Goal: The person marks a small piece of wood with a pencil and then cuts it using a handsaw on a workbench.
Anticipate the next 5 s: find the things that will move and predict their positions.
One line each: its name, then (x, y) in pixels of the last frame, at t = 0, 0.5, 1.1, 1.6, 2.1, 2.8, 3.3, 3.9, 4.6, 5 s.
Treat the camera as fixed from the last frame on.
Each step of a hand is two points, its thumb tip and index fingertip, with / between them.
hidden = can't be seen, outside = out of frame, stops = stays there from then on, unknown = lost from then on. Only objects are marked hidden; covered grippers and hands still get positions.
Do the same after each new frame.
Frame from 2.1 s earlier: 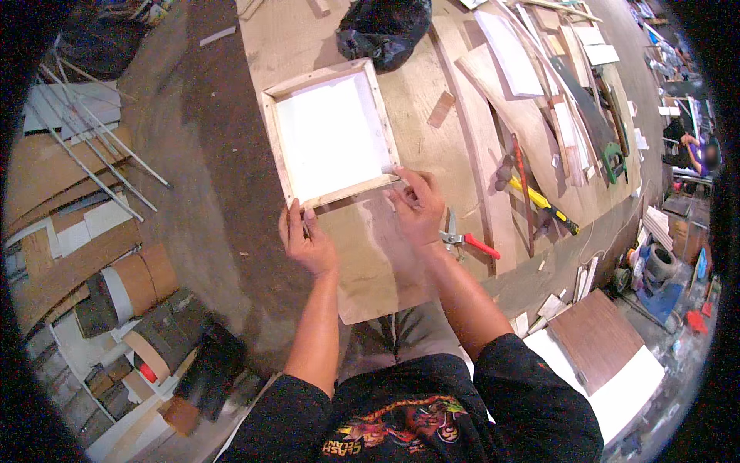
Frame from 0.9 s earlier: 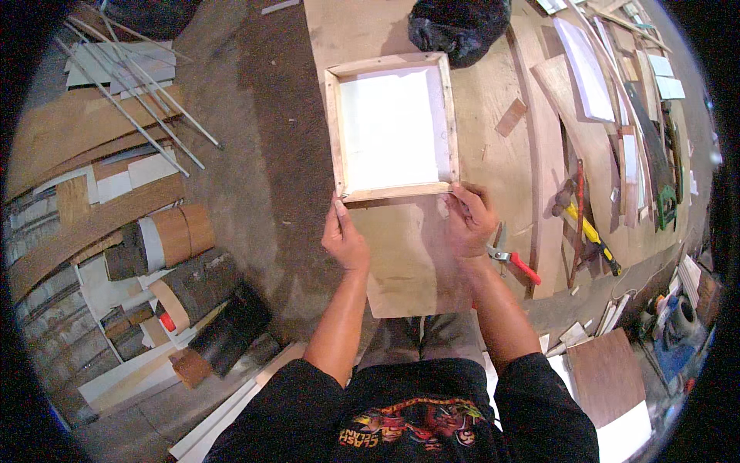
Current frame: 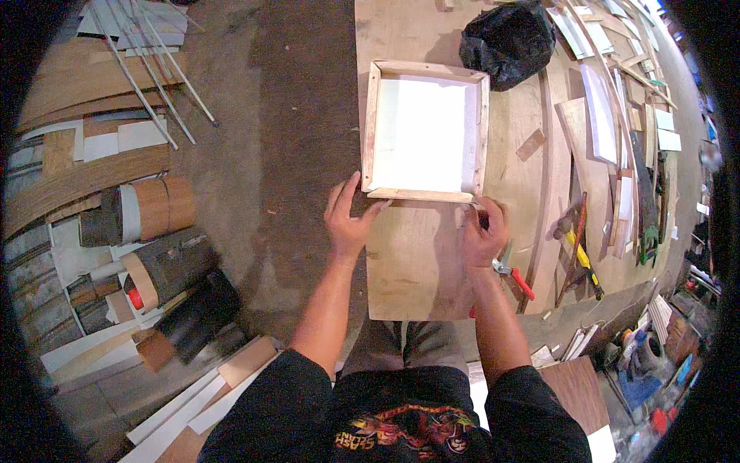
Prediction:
small white-faced wood strip: (421, 196) (420, 195) (419, 196) (416, 197) (416, 190) (422, 175) (419, 177) (413, 191) stops
small metal cutter knife: (482, 216) (480, 216) (480, 217) (477, 217) (475, 215) hidden hidden hidden (483, 215) (491, 204)
left hand: (383, 200)/(357, 174) (385, 200)/(363, 160) (382, 196)/(363, 162) (377, 194)/(361, 163) (370, 186)/(362, 159) (375, 169)/(369, 150) (366, 173)/(364, 158) (371, 185)/(355, 174) (371, 194)/(354, 180) (375, 191)/(360, 172)
right hand: (470, 210)/(478, 199) (470, 207)/(478, 198) (466, 207)/(475, 198) (462, 211)/(473, 199) (465, 204)/(472, 191) (479, 184)/(488, 175) (471, 189)/(479, 181) (462, 198)/(466, 195) (464, 211)/(473, 198) (469, 214)/(470, 195)

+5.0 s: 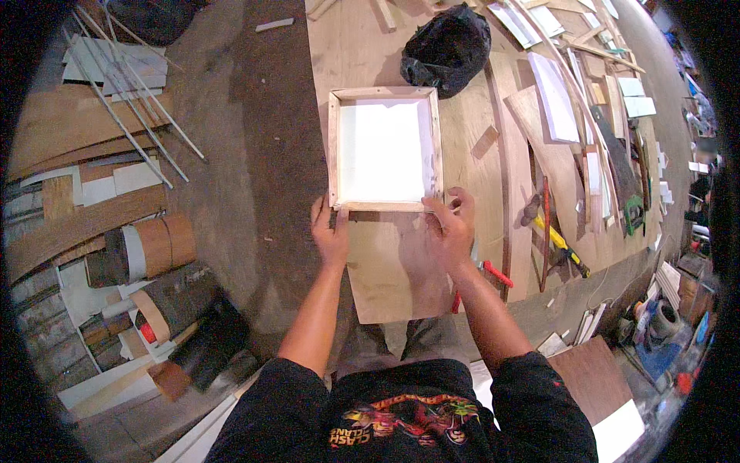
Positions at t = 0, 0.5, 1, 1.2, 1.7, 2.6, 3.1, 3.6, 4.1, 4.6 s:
small white-faced wood strip: (382, 207) (387, 225) (413, 232) (411, 231) (444, 224) (533, 279) (611, 327) (657, 323) (656, 258) (647, 229)
orange hacksaw blade: (546, 229) (546, 229) (546, 229) (546, 229) (546, 229) (562, 211) (636, 303) (670, 316) (660, 251) (646, 228)
small metal cutter knife: (452, 204) (452, 237) (451, 286) (451, 285) (491, 262) (475, 268) (475, 268) (475, 268) hidden hidden
left hand: (348, 208)/(334, 193) (349, 219)/(342, 206) (374, 228)/(399, 224) (360, 210)/(388, 206) (421, 221)/(434, 210) (543, 269)/(537, 265) (615, 333)/(619, 320) (662, 321)/(666, 317) (664, 239)/(660, 238) (650, 207)/(644, 207)
right hand: (436, 216)/(433, 198) (428, 250)/(428, 239) (447, 267)/(437, 260) (445, 270)/(435, 262) (477, 252)/(479, 244) (546, 276)/(544, 262) (616, 321)/(618, 311) (657, 324)/(658, 311) (650, 276)/(647, 269) (646, 242)/(644, 239)

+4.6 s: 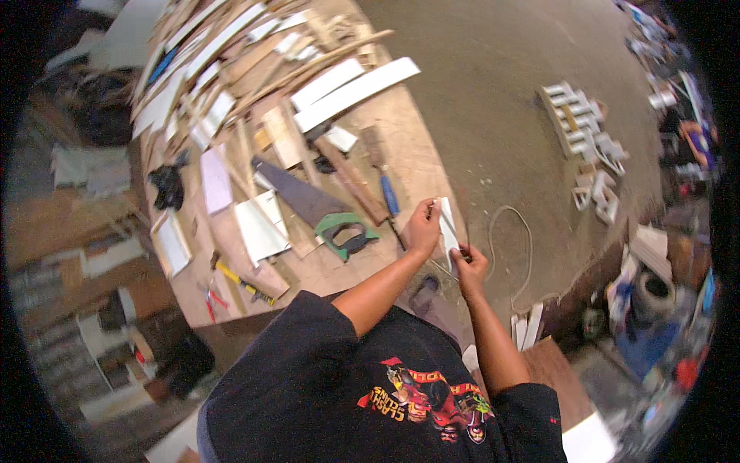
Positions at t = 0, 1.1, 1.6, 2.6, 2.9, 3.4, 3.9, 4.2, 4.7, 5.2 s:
small white-faced wood strip: (449, 231) (223, 303) (188, 277) (178, 252) stops
orange hacksaw blade: (452, 229) (223, 307) (173, 263) (170, 240) (175, 236) (176, 235) (168, 236) (165, 236) (185, 246) (176, 248)
left hand: (438, 202)/(437, 203) (222, 310)/(220, 301) (186, 281)/(189, 278) (178, 256)/(175, 248) (177, 253)/(174, 245) (182, 258)/(172, 247) (177, 255)/(178, 248) (180, 255)/(170, 247) (185, 257)/(174, 249) (185, 253)/(168, 239)
right hand: (452, 249)/(456, 244) (235, 319)/(233, 306) (191, 285)/(194, 275) (181, 256)/(183, 251) (182, 250)/(187, 246) (184, 249)/(187, 250) (177, 248)/(181, 244) (170, 242)/(173, 237) (189, 275)/(192, 263) (188, 268)/(192, 262)

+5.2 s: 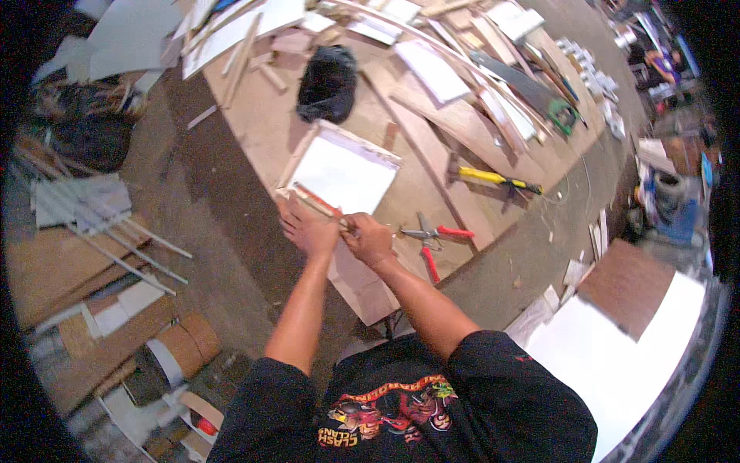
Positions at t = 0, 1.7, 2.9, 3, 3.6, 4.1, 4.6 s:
square wooden box frame with white panel: (342, 176) (493, 119) (539, 87) (524, 93) (339, 205) stops
small white-faced wood strip: (314, 208) (493, 131) (546, 98) (533, 103) (367, 202) stops
orange hacksaw blade: (319, 201) hidden (417, 177) stops
thin black file: (580, 116) (580, 116) (587, 129) (580, 129) (426, 215) (406, 204) (407, 199)
left hand: (334, 208)/(296, 194) (497, 155)/(482, 142) (546, 116)/(537, 103) (531, 122)/(521, 108) (371, 217)/(354, 210) stops
right hand: (346, 230)/(353, 217) (536, 123)/(535, 121) (577, 137)/(578, 134) (570, 142)/(570, 137) (431, 223)/(430, 215) (410, 220)/(409, 208) (408, 208)/(408, 198)

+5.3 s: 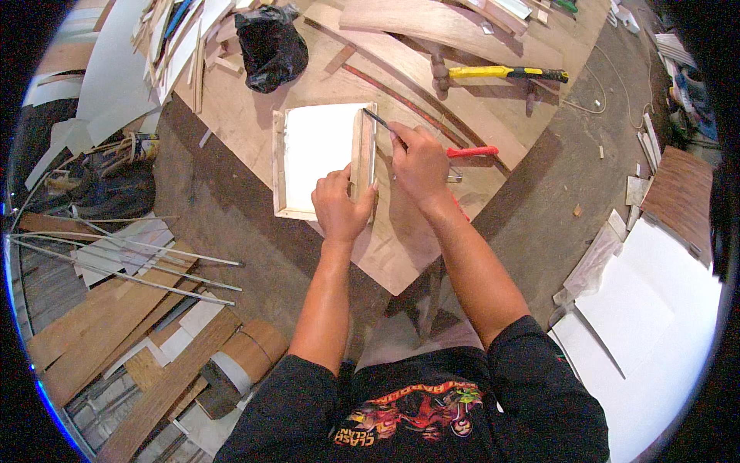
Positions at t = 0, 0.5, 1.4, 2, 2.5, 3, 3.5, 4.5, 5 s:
thin black file: (383, 123) (385, 125) (380, 183) (381, 225) (375, 208) (379, 199) (385, 127) (384, 146) (388, 177)
left hand: (371, 186)/(352, 167) (370, 182)/(354, 168) (352, 166)/(354, 174) (354, 163)/(353, 174) (354, 168)/(353, 178) (355, 173)/(353, 179) (354, 174)/(353, 179) (351, 175)/(350, 179) (349, 170)/(349, 175)
right hand: (397, 139)/(394, 127) (400, 141)/(397, 130) (400, 197)/(393, 186) (399, 234)/(392, 225) (406, 214)/(393, 207) (407, 202)/(397, 196) (416, 135)/(404, 126) (405, 166)/(397, 152) (408, 195)/(402, 186)

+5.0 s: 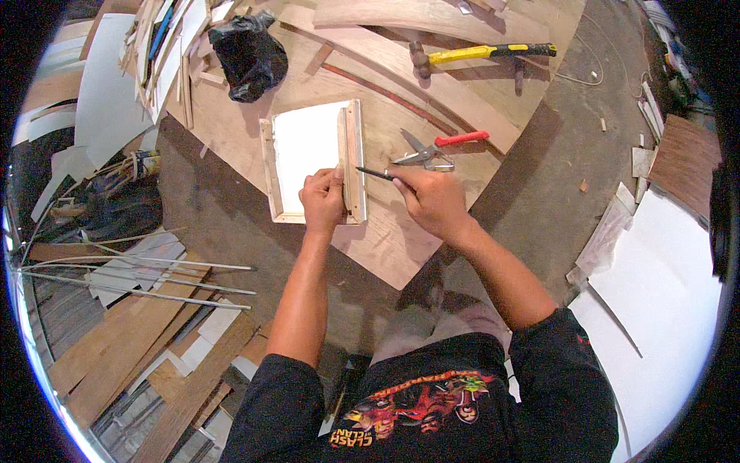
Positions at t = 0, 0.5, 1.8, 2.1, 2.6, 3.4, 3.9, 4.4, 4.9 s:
small white-faced wood strip: (345, 157) (346, 156) (349, 155) (348, 155) (348, 155) (358, 193) (367, 247) (398, 224) (421, 203)
thin black file: (377, 174) (372, 131) (371, 125) (367, 124) (375, 224) (416, 142) (474, 160) (472, 191) (469, 159)
left hand: (342, 169)/(343, 173) (342, 169)/(343, 173) (344, 167)/(345, 173) (344, 167)/(345, 173) (344, 164)/(345, 168) (337, 207)/(355, 202) (292, 267)/(324, 236) (361, 241)/(376, 225) (405, 206)/(420, 200)
right hand: (401, 188)/(395, 180) (391, 148)/(384, 136) (389, 146)/(381, 131) (384, 143)/(376, 128) (397, 238)/(387, 221) (394, 172)/(405, 156) (441, 199)/(431, 202) (457, 222)/(451, 213) (486, 176)/(481, 170)

